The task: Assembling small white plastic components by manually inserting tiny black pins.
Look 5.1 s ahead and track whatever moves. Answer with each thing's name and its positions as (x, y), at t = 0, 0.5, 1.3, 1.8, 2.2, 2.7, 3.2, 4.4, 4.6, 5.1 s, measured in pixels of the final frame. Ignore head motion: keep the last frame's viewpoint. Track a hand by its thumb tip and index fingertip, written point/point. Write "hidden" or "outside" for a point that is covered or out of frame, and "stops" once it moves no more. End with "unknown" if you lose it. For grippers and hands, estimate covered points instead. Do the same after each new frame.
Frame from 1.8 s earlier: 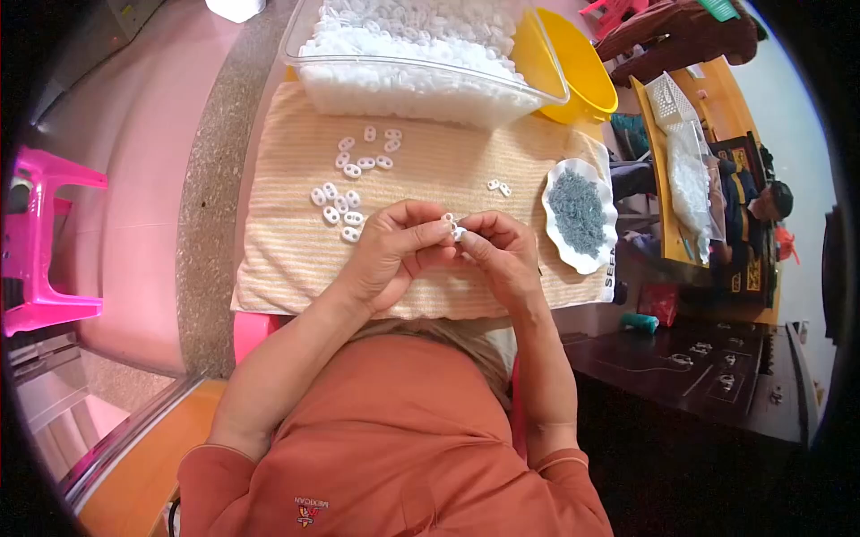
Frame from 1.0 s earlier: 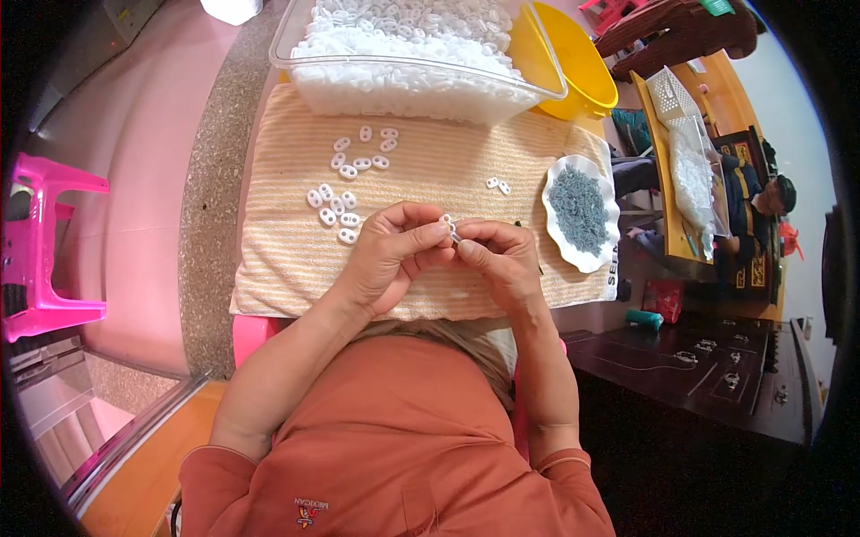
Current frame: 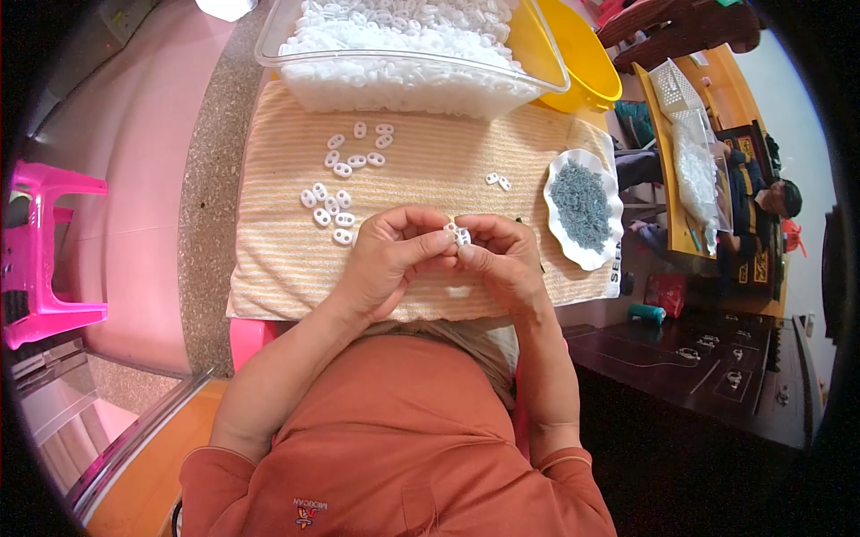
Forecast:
white oval two-hole plastic shell: (464, 236) (473, 233) (474, 235) (470, 238) (468, 241) (467, 241) (470, 250) (469, 255) (468, 255) (467, 263)
right hand: (462, 252)/(455, 224) (473, 244)/(469, 217) (473, 247)/(470, 219) (466, 252)/(466, 222) (464, 256)/(463, 225) (465, 258)/(464, 227) (468, 263)/(465, 239) (466, 267)/(463, 241) (465, 269)/(464, 241) (461, 278)/(461, 252)

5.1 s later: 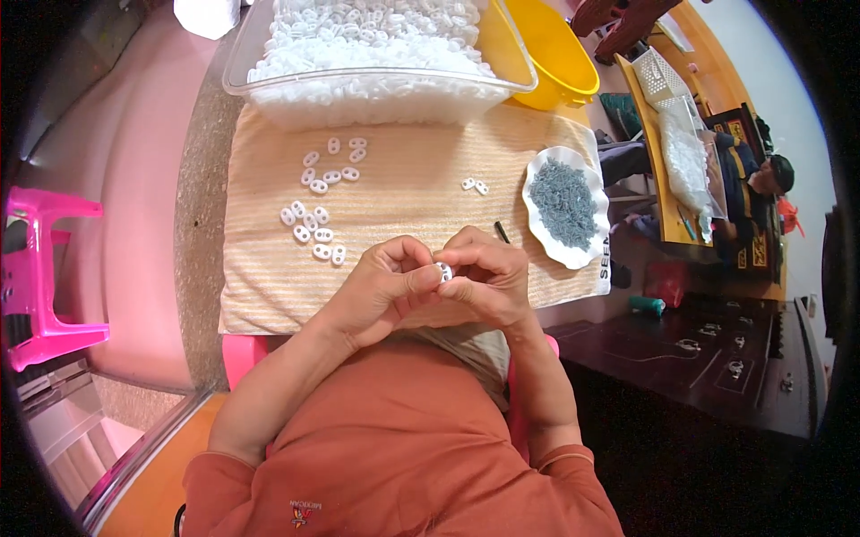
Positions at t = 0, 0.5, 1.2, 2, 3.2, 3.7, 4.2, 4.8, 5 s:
small white plastic insert: (481, 188) (481, 188) (481, 188) (481, 188) (481, 188) hidden hidden (444, 246) hidden
white oval two-hole plastic shell: (321, 251) (321, 251) (321, 251) (321, 251) (350, 214) (353, 221) stops
left hand: (434, 271)/(426, 267) (436, 260)/(433, 261) (449, 271)/(455, 262) (466, 287)/(471, 285) (474, 285)/(475, 279) (466, 287)/(467, 285) (461, 282)/(465, 278) (438, 253)/(452, 251) (439, 256)/(450, 258)
right hand: (440, 287)/(438, 261) (448, 269)/(449, 257) (583, 84)/(580, 84) (373, 170)/(371, 153) (353, 225)/(352, 212) (478, 195)/(474, 177) (495, 194)/(495, 189) (454, 260)/(456, 250) (459, 273)/(460, 259)

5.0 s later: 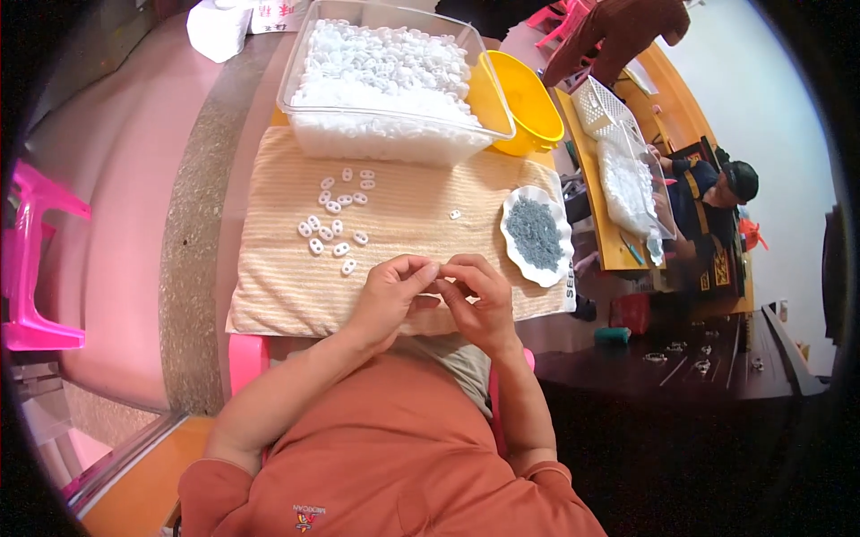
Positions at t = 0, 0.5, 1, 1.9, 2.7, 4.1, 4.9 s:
left hand: (431, 266)/(439, 269) (432, 271)/(434, 270) (434, 275)/(433, 270) (432, 274)/(433, 269) (436, 283)/(440, 277) (444, 291)/(443, 294) (445, 288)/(442, 291)
right hand: (446, 282)/(448, 268) (534, 266)/(539, 259) (512, 266)/(525, 250) (517, 267)/(520, 256) (516, 271)/(516, 267) (456, 291)/(452, 295) (522, 261)/(523, 260)

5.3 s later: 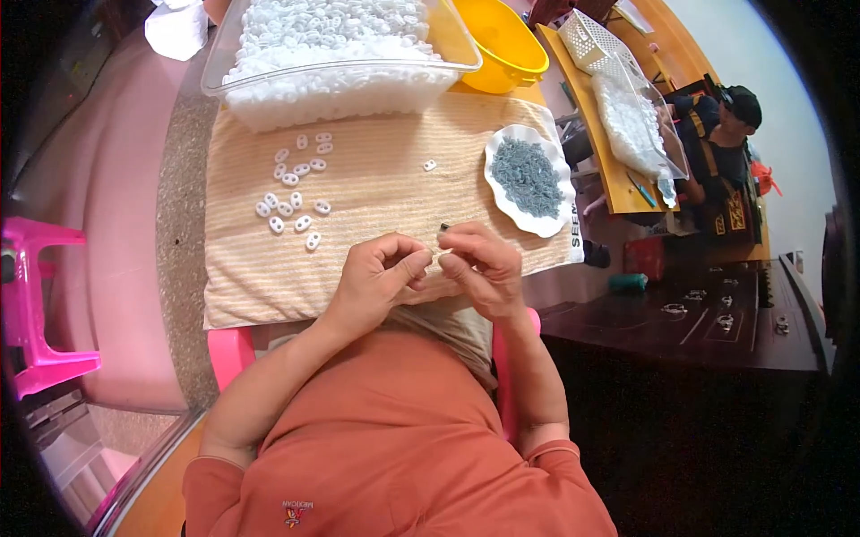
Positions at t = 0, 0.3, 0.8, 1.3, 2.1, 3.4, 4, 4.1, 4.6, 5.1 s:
left hand: (425, 252)/(426, 259) (426, 252)/(430, 260) (420, 254)/(425, 248) (415, 252)/(418, 242) (419, 253)/(422, 245) (420, 253)/(422, 246) (420, 254)/(421, 246) (420, 255)/(421, 247) (413, 248)/(415, 240) (428, 260)/(433, 252)
right hand: (445, 258)/(443, 241) (436, 262)/(434, 248) (443, 247)/(437, 246) (450, 238)/(443, 236) (436, 251)/(430, 249) (438, 250)/(430, 246) (433, 253)/(427, 251) (434, 252)/(426, 252) (451, 237)/(444, 228) (376, 180)/(373, 171)

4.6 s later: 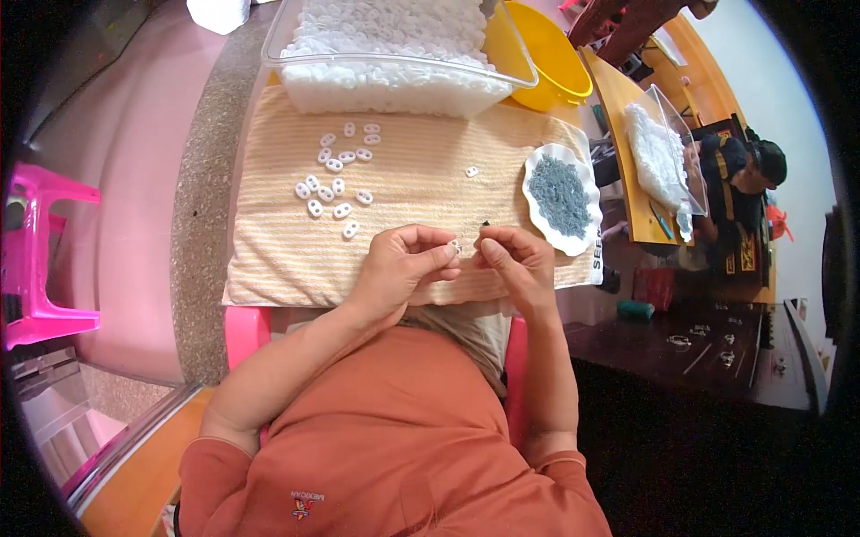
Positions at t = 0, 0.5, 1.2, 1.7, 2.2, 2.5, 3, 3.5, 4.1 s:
small white plastic insert: (456, 247) (461, 257) (469, 271) (470, 270) (465, 264) (461, 256) (459, 251) (453, 243) (449, 238)
white oval two-hole plastic shell: (364, 154) (364, 154) (409, 171) (442, 185) (480, 213) (477, 218) (476, 222) (472, 225) (465, 229)
tiny gray pin: hidden hidden hidden hidden (473, 262) (469, 252) (467, 247) (460, 236) hidden
left hand: (450, 250)/(452, 242) (463, 263)/(468, 257) (470, 271)/(471, 267) (466, 269)/(467, 265) (460, 262)/(462, 256) (455, 255)/(457, 249) (451, 250)/(454, 243) (445, 242)/(448, 235) (441, 236)/(443, 231)
right hand: (486, 243)/(480, 234) (422, 178)/(419, 169) (387, 174)/(389, 165) (446, 193)/(439, 179) (480, 219)/(478, 208) (478, 228)/(477, 206) (474, 232)/(471, 209) (475, 225)/(467, 212) (466, 238)/(460, 215)

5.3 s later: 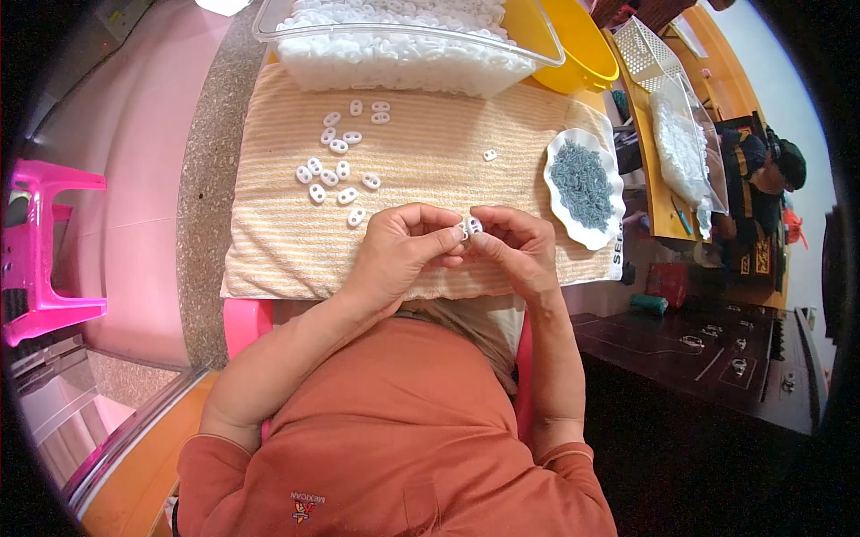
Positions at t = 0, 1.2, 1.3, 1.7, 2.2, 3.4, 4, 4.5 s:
small white plastic insert: (489, 154) (489, 154) (489, 154) (489, 154) (489, 154) (485, 153) (454, 218) (471, 234)
left hand: (456, 230)/(459, 223) (462, 233)/(463, 227) (463, 232)/(463, 228) (464, 234)/(460, 234) (465, 239)/(460, 242) (467, 239)/(466, 236) (443, 209)/(452, 216) (459, 231)/(461, 232)
right hand: (477, 237)/(472, 210) (477, 243)/(472, 217) (478, 243)/(473, 218) (473, 248)/(468, 227) (473, 249)/(473, 235) (495, 161)/(495, 152) (464, 223)/(468, 220) (474, 245)/(470, 231)

